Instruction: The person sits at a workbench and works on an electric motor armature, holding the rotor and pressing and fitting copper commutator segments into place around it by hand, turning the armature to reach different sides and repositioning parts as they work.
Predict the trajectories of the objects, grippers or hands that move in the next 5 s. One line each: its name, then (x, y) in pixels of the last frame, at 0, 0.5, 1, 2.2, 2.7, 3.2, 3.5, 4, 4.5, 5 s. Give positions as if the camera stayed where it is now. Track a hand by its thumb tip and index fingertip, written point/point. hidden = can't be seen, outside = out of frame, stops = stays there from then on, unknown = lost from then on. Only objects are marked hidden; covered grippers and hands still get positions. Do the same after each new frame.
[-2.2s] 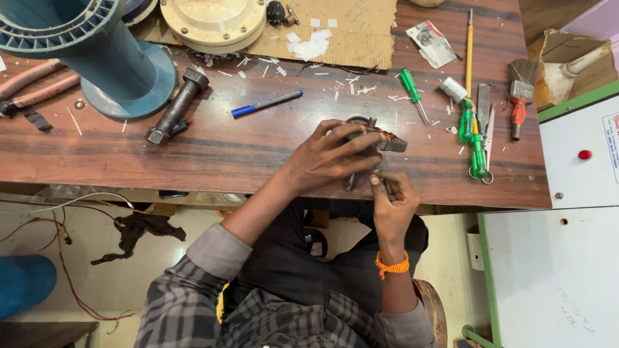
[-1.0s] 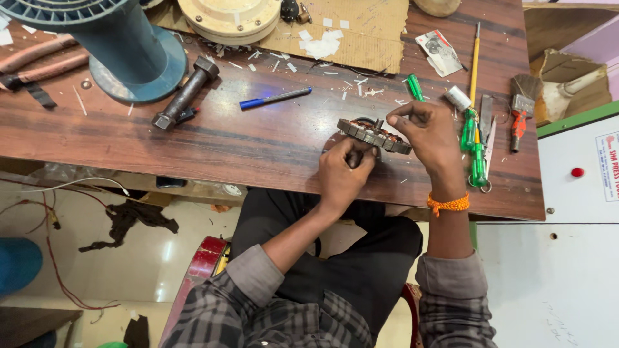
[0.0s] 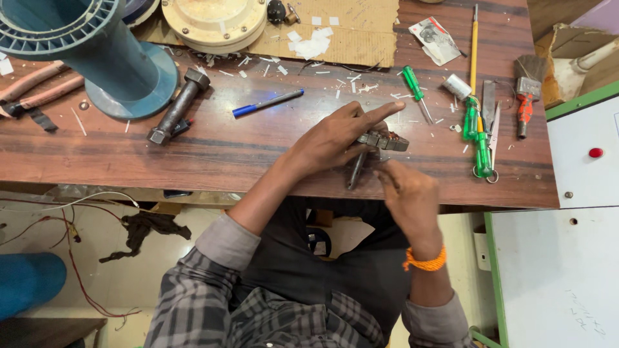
left hand: (372, 151)/(398, 102) (359, 157)/(390, 152) (352, 162)/(365, 147) (370, 149)/(370, 151) (378, 154)/(409, 118) (373, 153)/(395, 113) (373, 154)/(389, 112) (374, 158)/(389, 116) (359, 168)/(371, 155) (368, 158)/(361, 155)
right hand: (379, 173)/(380, 168) (371, 172)/(370, 169) (391, 189)/(393, 183) (398, 116)/(400, 113) (431, 152)/(429, 148) (391, 166)/(394, 159) (399, 168)/(398, 162) (384, 173)/(377, 164) (386, 192)/(388, 179) (390, 145)/(396, 142)

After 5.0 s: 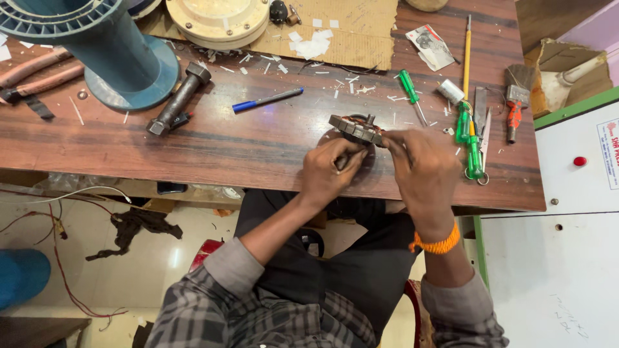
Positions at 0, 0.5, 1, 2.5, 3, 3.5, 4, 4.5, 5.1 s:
left hand: (365, 153)/(358, 150) (368, 146)/(362, 146) (369, 149)/(400, 105) (364, 154)/(356, 153) (381, 155)/(375, 150) (371, 151)/(394, 100) (358, 162)/(382, 151) (355, 161)/(360, 153) (361, 149)/(357, 147)
right hand: (387, 139)/(392, 136) (388, 116)/(393, 113) (412, 140)/(412, 139) (386, 126)/(390, 122) (401, 125)/(404, 122) (409, 161)/(408, 157) (362, 179)/(365, 176) (394, 193)/(397, 187) (379, 114)/(383, 118)

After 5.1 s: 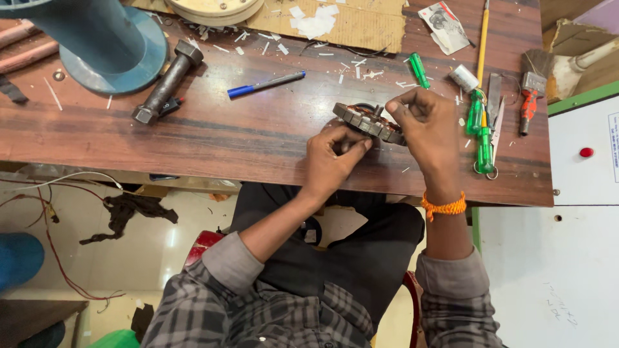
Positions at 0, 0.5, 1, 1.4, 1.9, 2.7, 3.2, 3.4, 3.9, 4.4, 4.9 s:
motor armature with copper windings: (369, 124) (375, 125) (383, 133) (380, 133) (374, 127) (370, 126) (377, 134) (379, 133) (379, 133) (373, 126) (371, 127)
left hand: (368, 143)/(364, 140) (374, 140)/(366, 142) (380, 147)/(415, 102) (374, 146)/(409, 107) (364, 156)/(378, 145) (371, 147)/(362, 145) (383, 143)/(420, 114) (375, 142)/(409, 96) (375, 148)/(405, 116) (361, 159)/(369, 151) (368, 152)/(362, 150)
right hand: (390, 105)/(394, 109) (428, 123)/(426, 123) (429, 157)/(430, 152) (383, 169)/(376, 162) (375, 179)/(376, 174) (390, 112)/(390, 106) (433, 126)/(434, 124) (433, 149)/(432, 145) (377, 168)/(377, 164) (396, 184)/(398, 177) (397, 114)/(401, 110)

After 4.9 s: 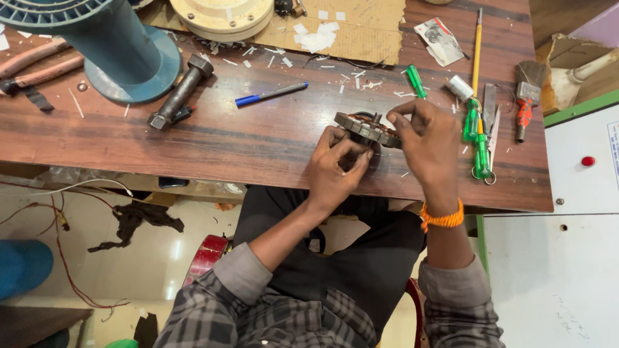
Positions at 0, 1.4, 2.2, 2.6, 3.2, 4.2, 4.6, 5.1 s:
left hand: (368, 154)/(362, 152) (364, 161)/(373, 154) (369, 145)/(362, 146) (384, 142)/(418, 115) (367, 160)/(392, 157) (373, 143)/(367, 142) (373, 143)/(366, 146) (382, 150)/(412, 112)
right hand: (394, 118)/(398, 114) (371, 178)/(374, 174) (397, 114)/(401, 113) (434, 144)/(434, 143) (372, 171)/(377, 170) (398, 123)/(399, 120) (406, 130)/(408, 129) (434, 133)/(434, 131)

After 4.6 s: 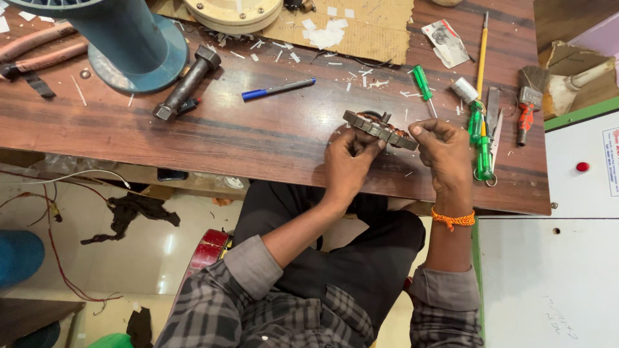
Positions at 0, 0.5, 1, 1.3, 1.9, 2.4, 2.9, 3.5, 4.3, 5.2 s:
left hand: (381, 142)/(373, 145) (390, 149)/(425, 112) (382, 147)/(409, 111) (385, 170)/(382, 155) (379, 152)/(378, 148) (390, 159)/(401, 135) (389, 150)/(418, 101) (366, 163)/(373, 152) (383, 146)/(379, 146) (380, 165)/(412, 151)
right hand: (413, 130)/(415, 130) (441, 134)/(441, 132) (384, 181)/(385, 177) (380, 185)/(383, 181) (398, 124)/(403, 121) (425, 129)/(427, 131) (395, 167)/(402, 162) (394, 193)/(396, 186) (409, 119)/(411, 118) (383, 177)/(382, 171)

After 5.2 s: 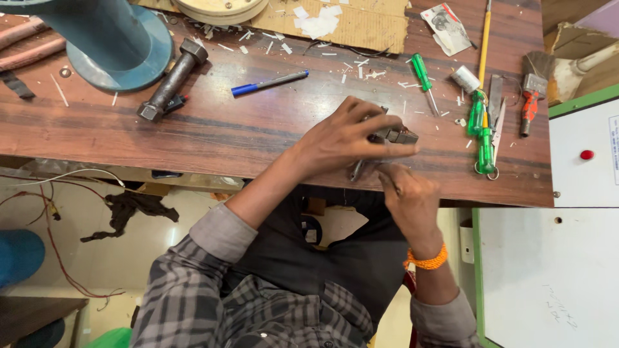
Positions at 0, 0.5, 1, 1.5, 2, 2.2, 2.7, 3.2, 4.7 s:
left hand: (377, 162)/(410, 148) (376, 164)/(376, 155) (379, 141)/(379, 137) (388, 142)/(434, 119) (380, 146)/(415, 97) (378, 144)/(415, 97) (379, 148)/(408, 97) (363, 158)/(370, 147) (386, 145)/(412, 110)
right hand: (380, 174)/(379, 167) (413, 163)/(419, 159) (403, 108)/(408, 105) (449, 129)/(450, 128) (401, 160)/(404, 155) (412, 158)/(416, 155) (385, 173)/(386, 168) (393, 189)/(394, 180) (412, 158)/(412, 152)

